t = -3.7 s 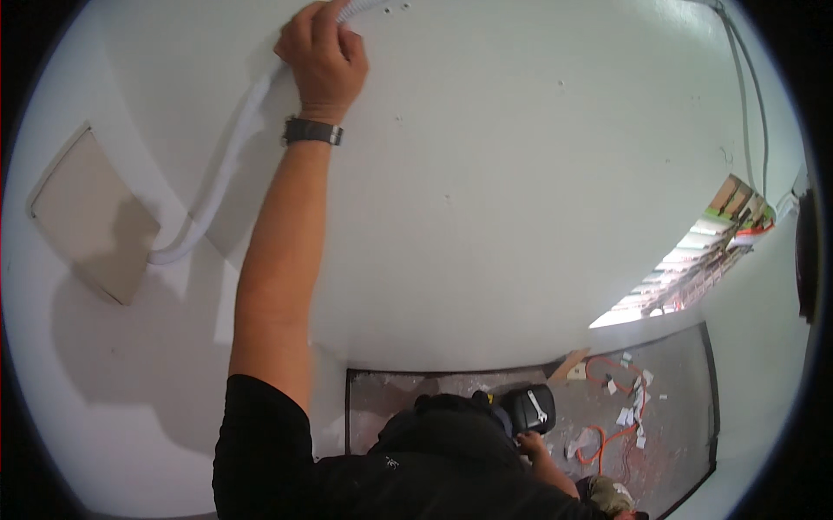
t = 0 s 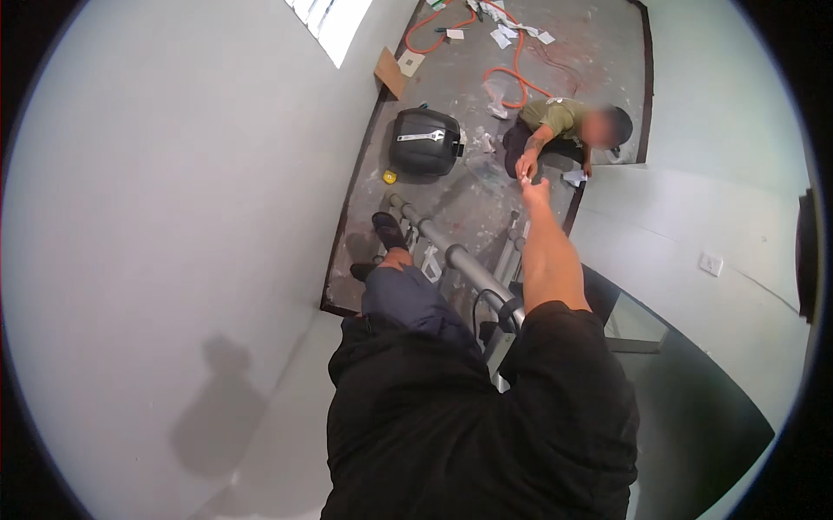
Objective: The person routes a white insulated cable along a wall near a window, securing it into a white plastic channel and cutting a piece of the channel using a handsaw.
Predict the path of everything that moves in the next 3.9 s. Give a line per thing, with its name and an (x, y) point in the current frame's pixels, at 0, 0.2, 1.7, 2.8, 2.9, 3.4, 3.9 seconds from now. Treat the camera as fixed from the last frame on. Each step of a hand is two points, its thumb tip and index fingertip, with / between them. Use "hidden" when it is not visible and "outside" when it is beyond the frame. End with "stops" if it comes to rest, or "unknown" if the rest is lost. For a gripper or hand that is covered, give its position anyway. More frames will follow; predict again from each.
right hand: (515, 176)/(538, 173) (505, 167)/(513, 169) outside unknown

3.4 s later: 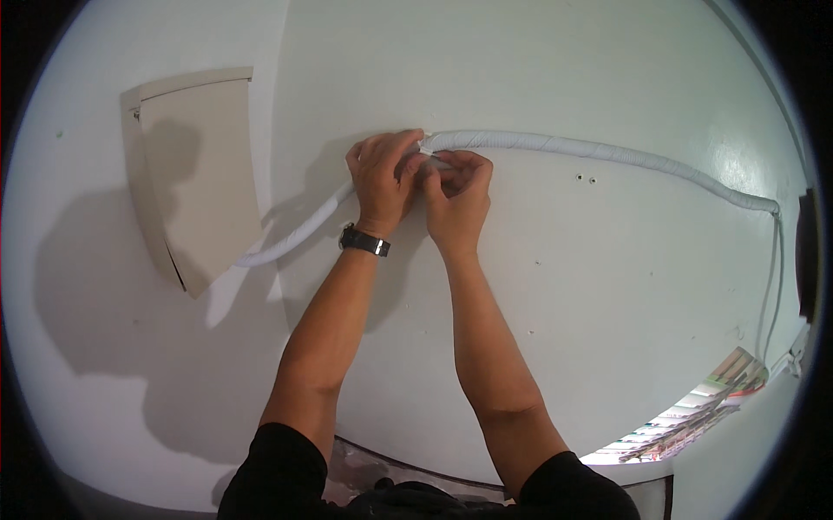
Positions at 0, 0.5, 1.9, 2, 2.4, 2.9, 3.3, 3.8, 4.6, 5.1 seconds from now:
white wrapped cable: (479, 138) (482, 148) (480, 129) (482, 129) (482, 127) (482, 135) (494, 134) (515, 146) (490, 135) (487, 135)
small white cable clip: (426, 147) (423, 150) (423, 147) (422, 146) (414, 142) (404, 140) hidden hidden (427, 139) (423, 142)
left hand: (423, 155)/(420, 135) (421, 156)/(418, 139) (421, 155)/(423, 128) (420, 156)/(421, 128) (417, 154)/(412, 133) (408, 150)/(401, 134) (411, 151)/(399, 121) (430, 163)/(427, 136) (436, 147)/(430, 123) unknown
right hand: (432, 168)/(454, 156) (428, 177)/(435, 151) (450, 155)/(442, 130) (451, 157)/(441, 131) (448, 160)/(440, 130) (422, 151)/(427, 129) (408, 138)/(418, 134) (423, 144)/(435, 155) (518, 486)/(519, 487) outside

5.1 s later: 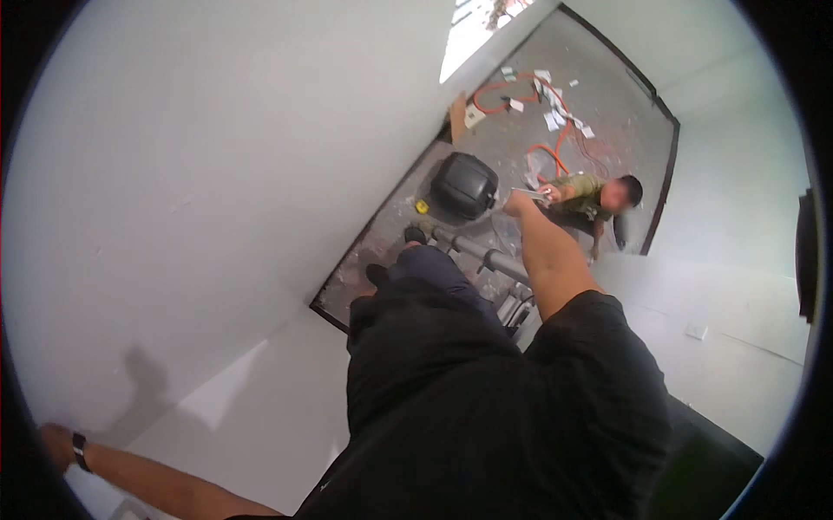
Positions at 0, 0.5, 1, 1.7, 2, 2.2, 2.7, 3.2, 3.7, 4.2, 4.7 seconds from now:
silver adjustable wrench: (531, 195) hidden hidden (47, 344) hidden hidden hidden hidden hidden hidden hidden
right hand: (514, 209)/(517, 205) (553, 188)/(546, 193) (496, 147)/(494, 148) (60, 355)/(51, 336) unknown

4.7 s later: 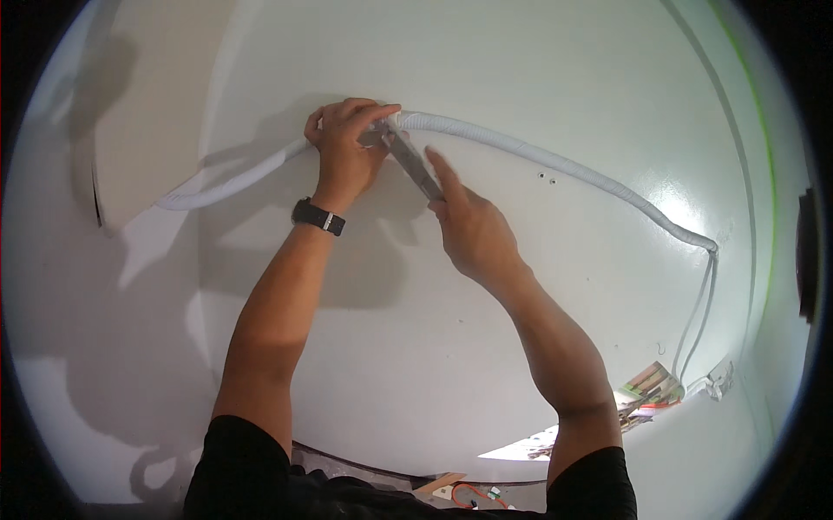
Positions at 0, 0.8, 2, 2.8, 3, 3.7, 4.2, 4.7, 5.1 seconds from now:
white wrapped cable: (450, 126) (433, 126) (453, 127) (447, 129) (471, 136) (452, 126) (463, 120) stops
silver adjustable wrench: (433, 192) (464, 173) (459, 173) (488, 178) (477, 185) (462, 213) (448, 201) (436, 197) (430, 185)
left hand: (395, 142)/(398, 118) (416, 143)/(403, 119) (411, 140)/(412, 117) (413, 141)/(410, 117) (409, 138)/(408, 116) (408, 135)/(406, 112) (402, 124)/(404, 102) stops
right hand: (443, 213)/(435, 163) (468, 196)/(473, 131) (475, 196)/(454, 153) (499, 213)/(499, 155) (499, 221)/(487, 167) (475, 252)/(477, 210) (451, 229)/(456, 191) (450, 222)/(450, 184) (447, 216)/(440, 178)

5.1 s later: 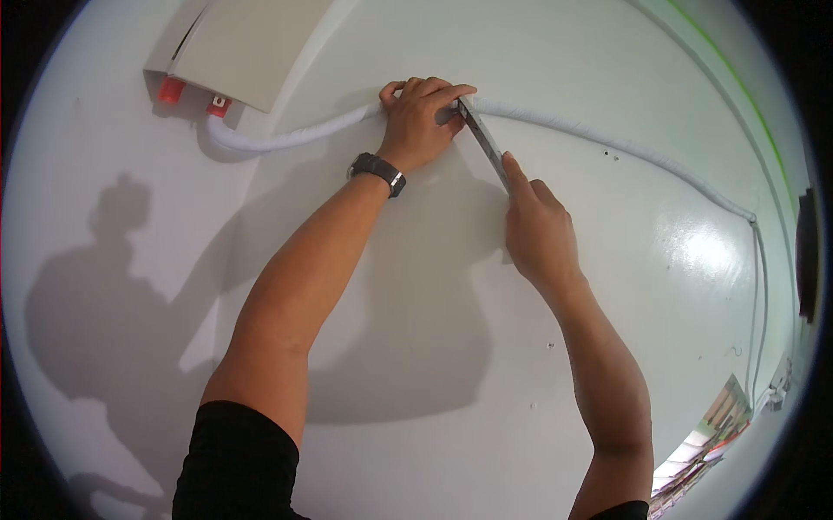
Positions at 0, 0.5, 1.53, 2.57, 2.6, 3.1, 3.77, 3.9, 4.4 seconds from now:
silver adjustable wrench: (501, 169) (515, 171) (533, 134) (523, 142) (525, 135) (529, 142) (540, 130) (518, 143) (540, 130)
right hand: (521, 205)/(511, 158) (525, 204)/(529, 174) (551, 184)/(531, 130) (549, 188)/(524, 138) (548, 185)/(527, 133) (556, 176)/(534, 127) (551, 171)/(529, 122) (544, 175)/(521, 132) (554, 165)/(530, 121)

